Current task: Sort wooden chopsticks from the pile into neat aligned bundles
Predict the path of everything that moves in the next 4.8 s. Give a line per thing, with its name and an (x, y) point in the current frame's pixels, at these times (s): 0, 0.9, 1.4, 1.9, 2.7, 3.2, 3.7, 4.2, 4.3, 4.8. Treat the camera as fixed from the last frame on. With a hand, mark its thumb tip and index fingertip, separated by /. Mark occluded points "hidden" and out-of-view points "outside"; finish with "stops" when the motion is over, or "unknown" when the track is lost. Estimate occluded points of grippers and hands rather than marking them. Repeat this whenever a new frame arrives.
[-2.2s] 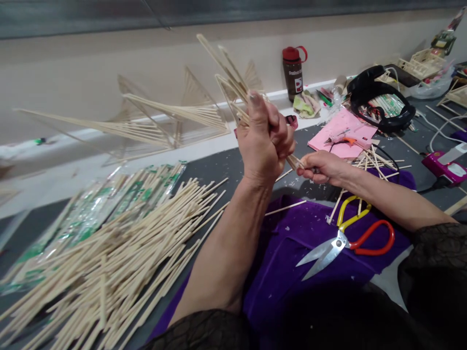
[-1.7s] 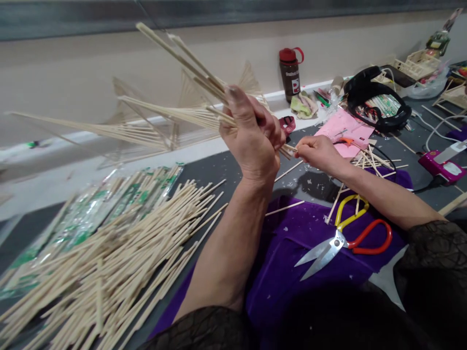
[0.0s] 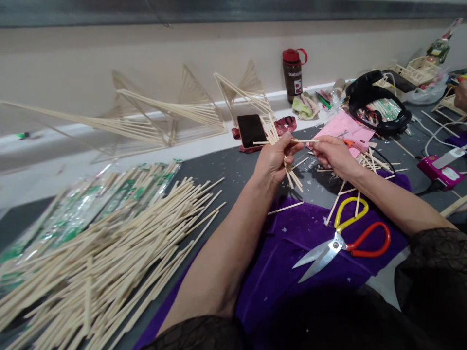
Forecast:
bundle of wooden chopsticks: (281, 150) (276, 142) (295, 136) (316, 144) (308, 138) (318, 138) (278, 154) (263, 140) (259, 143) (93, 190)
left hand: (293, 132)/(292, 139) (293, 123)/(290, 131) (314, 143)/(313, 142) (321, 151)/(323, 152) (312, 147)/(313, 151) (315, 147)/(317, 149) (285, 131)/(286, 134) (266, 123)/(268, 126) (263, 121)/(262, 124) (129, 193)/(124, 196)
right hand: (312, 145)/(313, 148) (311, 139)/(315, 146) (319, 139)/(316, 149) (318, 141)/(317, 150) (317, 145)/(315, 153) (318, 142)/(318, 149) (317, 143)/(314, 152) (318, 146)/(318, 153) (315, 152)/(314, 156) (313, 157)/(311, 160)

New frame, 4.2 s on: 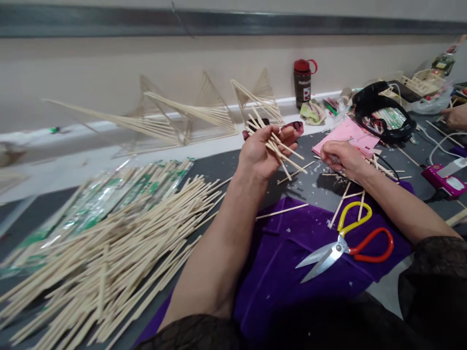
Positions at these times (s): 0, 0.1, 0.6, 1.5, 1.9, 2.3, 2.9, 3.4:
bundle of wooden chopsticks: (274, 144) (270, 147) (120, 183) hidden hidden hidden hidden hidden
single wooden chopstick: (297, 171) (297, 171) (297, 171) (297, 171) (297, 171) (297, 171) (296, 148) (301, 136)
left hand: (277, 128)/(279, 131) (275, 127)/(275, 129) (151, 187)/(146, 190) (122, 234)/(128, 228) (105, 233)/(113, 229) (280, 181)/(282, 181) (297, 146)/(296, 147) (305, 132)/(304, 136)
right hand: (325, 151)/(324, 158) (322, 157)/(321, 161) (320, 162)/(317, 164) (318, 166)/(316, 168) (323, 156)/(321, 159) (321, 151)/(325, 156) (316, 153)/(314, 158) (310, 160)/(317, 169)

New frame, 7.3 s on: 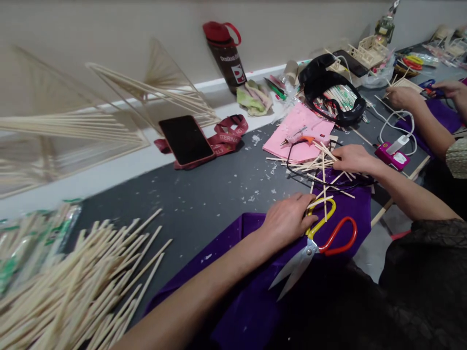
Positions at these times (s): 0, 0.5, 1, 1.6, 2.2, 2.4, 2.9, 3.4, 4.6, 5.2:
bundle of wooden chopsticks: (332, 158) (340, 153) (338, 111) (313, 96) (255, 155) (240, 156) (236, 176) (245, 181) (231, 203) (233, 215)
left hand: (315, 216)/(316, 202) (305, 191)/(306, 195) (308, 161)/(303, 150) (281, 144)/(280, 149) (265, 146)/(264, 157) (249, 143)/(251, 153) (257, 165)/(244, 172) (269, 181)/(258, 177) (240, 179)/(243, 190) (242, 187)/(245, 199)
right hand: (334, 164)/(334, 164) (351, 159)/(351, 161) (339, 142)/(336, 141) (312, 114)/(305, 114) (269, 172)/(262, 144) (270, 181)/(261, 168) (268, 165)/(267, 173) (252, 170)/(254, 173) (265, 138)/(268, 144) (242, 178)/(250, 180)

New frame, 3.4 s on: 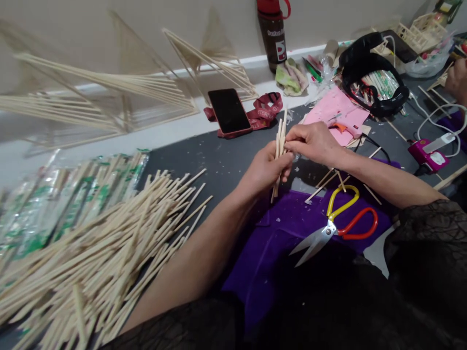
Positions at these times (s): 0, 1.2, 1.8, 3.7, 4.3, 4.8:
bundle of wooden chopsticks: (279, 154) (265, 171) (267, 182) hidden hidden hidden
small bunch of wooden chopsticks: hidden hidden hidden (348, 137) (284, 157) (327, 162)
left hand: (301, 158)/(291, 153) (274, 152)/(276, 162) (276, 159)/(279, 170) (254, 186)/(252, 176) (305, 141)/(310, 151) (320, 172)/(316, 173)
right hand: (287, 145)/(287, 149) (303, 115)/(306, 122) (278, 151)/(285, 154) (343, 135)/(347, 142) (351, 150)/(351, 154) (371, 139)/(370, 141)

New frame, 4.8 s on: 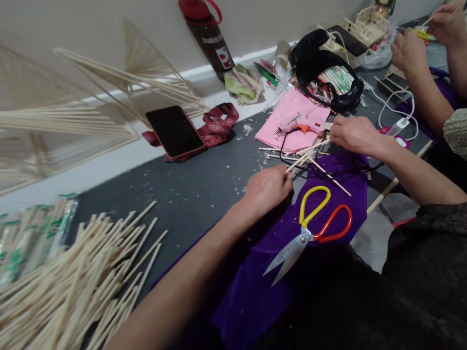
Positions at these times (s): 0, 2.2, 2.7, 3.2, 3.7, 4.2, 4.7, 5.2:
small bunch of wooden chopsticks: (293, 166) hidden (243, 188) (246, 188) (231, 162) (180, 163) (219, 172) (260, 136)
right hand: (333, 135)/(334, 136) (275, 180)/(286, 180) (275, 156)/(268, 163) (270, 154)/(274, 156) (261, 157)/(266, 160) (314, 157)/(312, 156) (312, 133)/(313, 134) (281, 147)/(283, 148)

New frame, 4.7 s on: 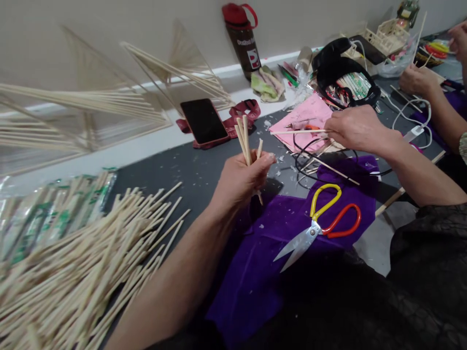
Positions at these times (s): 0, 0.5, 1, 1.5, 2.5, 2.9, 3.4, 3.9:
small bunch of wooden chopsticks: (248, 158) (289, 129) (270, 155) (281, 157) (254, 150) (277, 132) (258, 157) (252, 159)
left hand: (280, 157)/(273, 164) (307, 162)/(305, 151) (291, 167)/(287, 171) (290, 168)/(288, 168) (282, 147)/(279, 154) (309, 142)/(295, 144) (286, 152)/(283, 157) (282, 153)/(276, 159)
right hand: (331, 132)/(330, 133) (305, 141)/(305, 143) (313, 147)/(316, 144) (304, 153)/(306, 154) (335, 134)/(334, 136) (291, 122)/(293, 126) (269, 124)/(282, 127) (267, 129)/(278, 132)

